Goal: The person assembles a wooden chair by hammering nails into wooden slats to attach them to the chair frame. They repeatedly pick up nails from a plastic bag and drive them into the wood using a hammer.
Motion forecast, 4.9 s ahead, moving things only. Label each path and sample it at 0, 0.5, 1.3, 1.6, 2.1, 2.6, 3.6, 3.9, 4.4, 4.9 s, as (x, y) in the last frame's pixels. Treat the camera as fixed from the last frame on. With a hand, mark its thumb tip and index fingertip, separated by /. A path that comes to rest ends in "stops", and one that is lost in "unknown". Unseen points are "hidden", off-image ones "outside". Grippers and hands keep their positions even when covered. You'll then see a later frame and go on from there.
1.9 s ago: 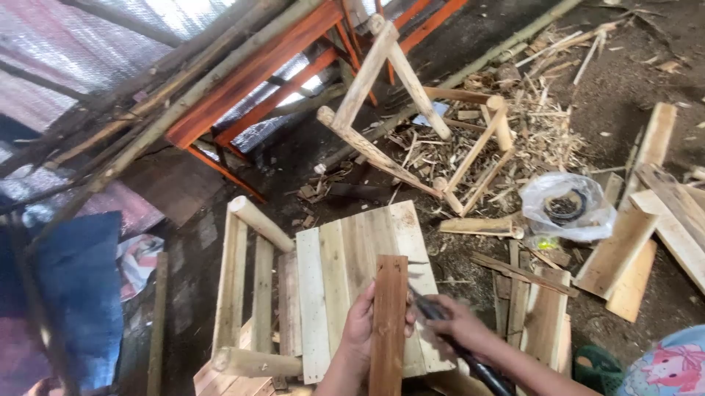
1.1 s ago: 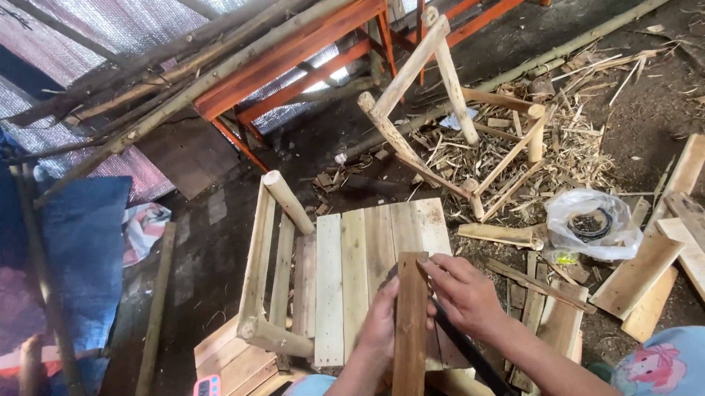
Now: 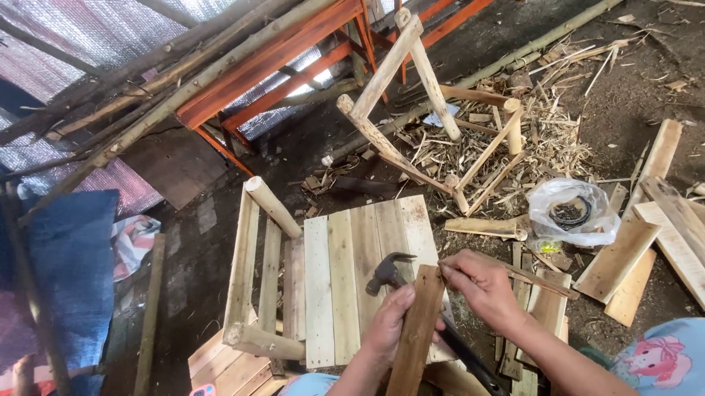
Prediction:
short brown wooden slat: (415, 331) (417, 333) (416, 332) (418, 332) (416, 331) (416, 329) (421, 327) (400, 323) (353, 301) (348, 268)
black claw hammer: (439, 323) (439, 323) (439, 323) (439, 323) (439, 323) (439, 323) (439, 323) (439, 323) (435, 319) (477, 267)
left hand: (417, 290)/(436, 291) (418, 291)/(441, 294) (415, 292)/(439, 290) (419, 292)/(440, 285) (417, 291)/(437, 283) (417, 288)/(435, 280) (424, 286)/(441, 278) (394, 278)/(423, 283) (354, 253)/(358, 246) (381, 234)/(368, 224)
right hand: (449, 269)/(437, 270) (446, 270)/(441, 280) (448, 285)/(438, 274) (443, 278)/(439, 280) (444, 282)/(437, 272) (451, 275)/(442, 256) (447, 273)/(448, 283) (458, 282)/(455, 280) (434, 333)/(431, 322) (467, 286)/(465, 249)

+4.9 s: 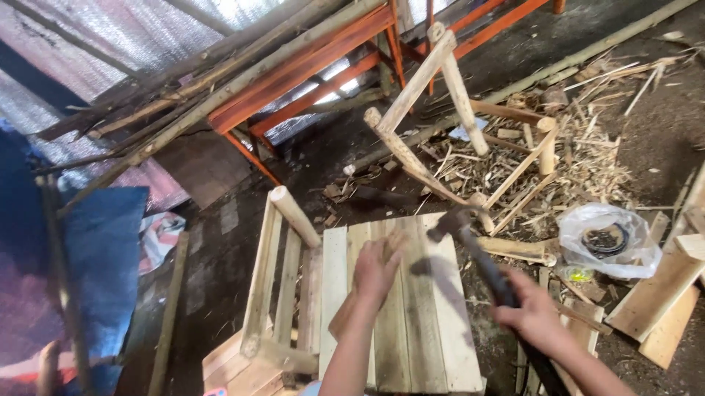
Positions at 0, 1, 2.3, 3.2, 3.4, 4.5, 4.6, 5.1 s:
short brown wooden slat: (366, 284) (400, 238) (403, 249) (406, 244) (405, 226) (386, 290) (395, 298) (422, 301)
black claw hammer: (501, 295) (521, 246) (476, 220) (508, 250) (505, 281) (469, 341) stops
left hand: (401, 251)/(388, 239) (433, 209)/(419, 200) (437, 226)/(424, 213) (438, 221)/(424, 207) (433, 206)/(407, 193) (336, 286)/(325, 281) (341, 291)/(331, 284) (333, 298)/(354, 297)
right hand: (489, 313)/(488, 272) (514, 255)/(518, 222) (467, 214)/(462, 197) (496, 246)/(499, 214) (497, 291)/(501, 257) (475, 304)/(461, 306) (474, 304)/(467, 306) (503, 284)/(498, 290)

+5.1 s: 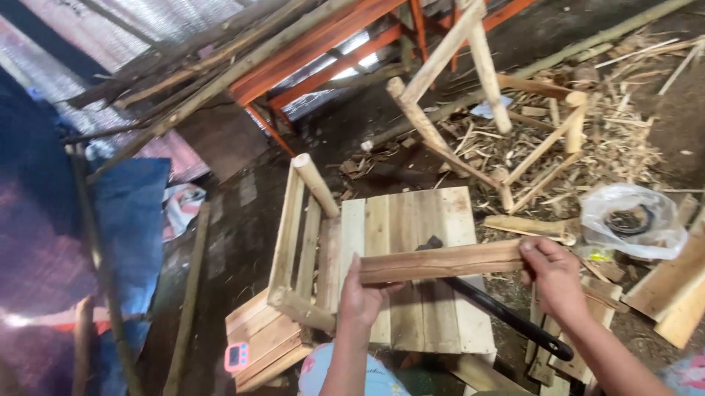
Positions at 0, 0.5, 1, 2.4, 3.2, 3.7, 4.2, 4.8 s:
short brown wooden slat: (443, 262) (457, 266) (467, 266) (426, 270) (417, 277) (429, 265) (434, 262) (430, 270)
left hand: (355, 255)/(376, 256) (374, 267)/(390, 265) (378, 264)/(402, 263) (434, 284)/(416, 257) (414, 276)/(414, 276) (420, 254)/(430, 273) (423, 253)/(423, 263) (433, 285)/(419, 256)
right hand: (525, 248)/(519, 253) (537, 243)/(531, 244) (547, 242)/(541, 246) (636, 202)/(633, 210) (619, 239)/(625, 242) (632, 212)/(625, 227) (623, 242)/(626, 240) (623, 217)/(628, 223)

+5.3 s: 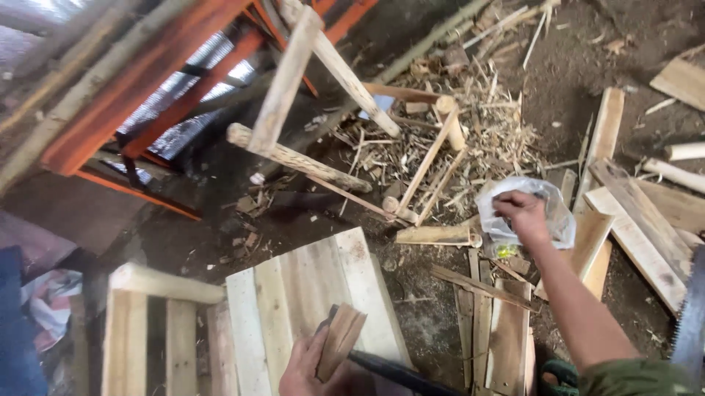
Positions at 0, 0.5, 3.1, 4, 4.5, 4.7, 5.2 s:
short brown wooden slat: (339, 344) (320, 356) (330, 344) (324, 354) (283, 361) (269, 357) (268, 372)
black claw hammer: (397, 372) (397, 372) (397, 372) (397, 372) (397, 372) (390, 371) outside
small steel nail: hidden (424, 263) hidden (421, 249) (403, 304) (394, 329) outside
left hand: (349, 361)/(327, 328) (327, 378)/(308, 338) (312, 341)/(319, 348) (332, 373)/(314, 336) (292, 378)/(282, 347) (275, 375)/(261, 342) (278, 395)/(259, 358)
right hand: (493, 206)/(491, 202) (426, 272)/(416, 267) (523, 212)/(524, 213) (421, 253)/(415, 253) (380, 351)/(382, 353) (379, 391)/outside outside

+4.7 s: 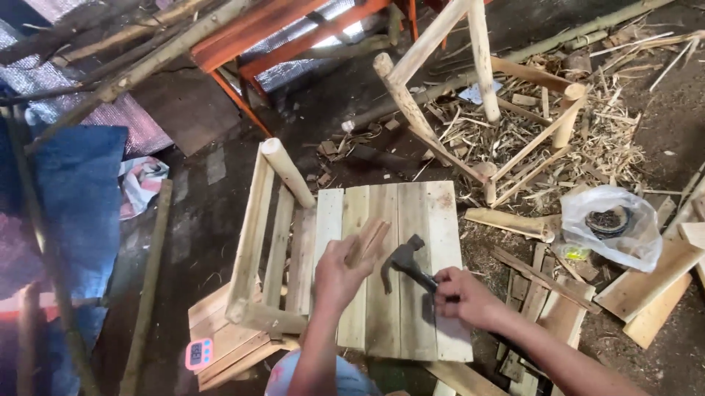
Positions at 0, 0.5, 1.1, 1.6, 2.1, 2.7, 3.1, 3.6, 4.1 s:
short brown wooden slat: (365, 246) (366, 253) (372, 233) (395, 202) (397, 206) stops
black claw hammer: (452, 299) (455, 307) (443, 304) (424, 295) stops
small steel nail: (476, 259) (443, 302) hidden hidden (455, 184) (441, 177) stops
left hand: (370, 259)/(357, 236) (375, 270)/(357, 244) (409, 217)/(403, 182) (426, 194)/(417, 171) (431, 194)/(417, 176) (430, 195)/(423, 176) (430, 196)/(423, 176) (432, 196)/(424, 179) (436, 193)/(428, 172)
right hand: (438, 311)/(442, 315) (446, 306)/(442, 308) (427, 302)/(430, 305) (461, 241)/(461, 242) (458, 191)/(456, 183) (442, 184)/(441, 180) (441, 184)/(441, 180) (442, 185)/(442, 182) (445, 187)/(445, 184)

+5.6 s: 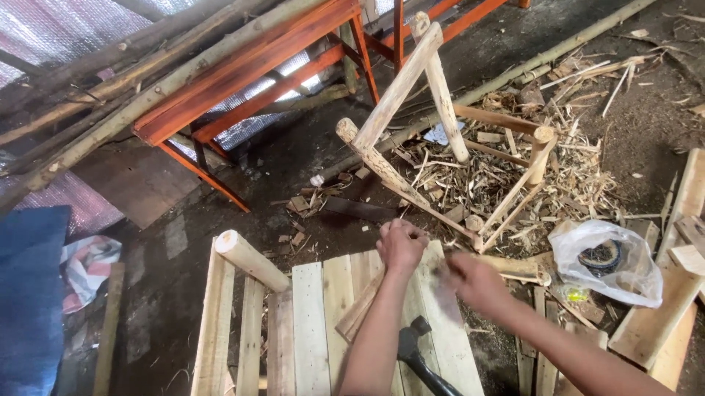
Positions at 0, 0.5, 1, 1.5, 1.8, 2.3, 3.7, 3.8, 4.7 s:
black claw hammer: (436, 384) outside (519, 322) (491, 283) (490, 280) (488, 282) (496, 290) (492, 287) (486, 274)
right hand: (443, 286)/(439, 273) outside/(452, 392) (492, 310)/(489, 305) (466, 257)/(458, 254) (467, 248)/(457, 250) (465, 251)/(455, 248) (475, 261)/(467, 254) (474, 257)/(464, 250) (461, 258)/(456, 263)

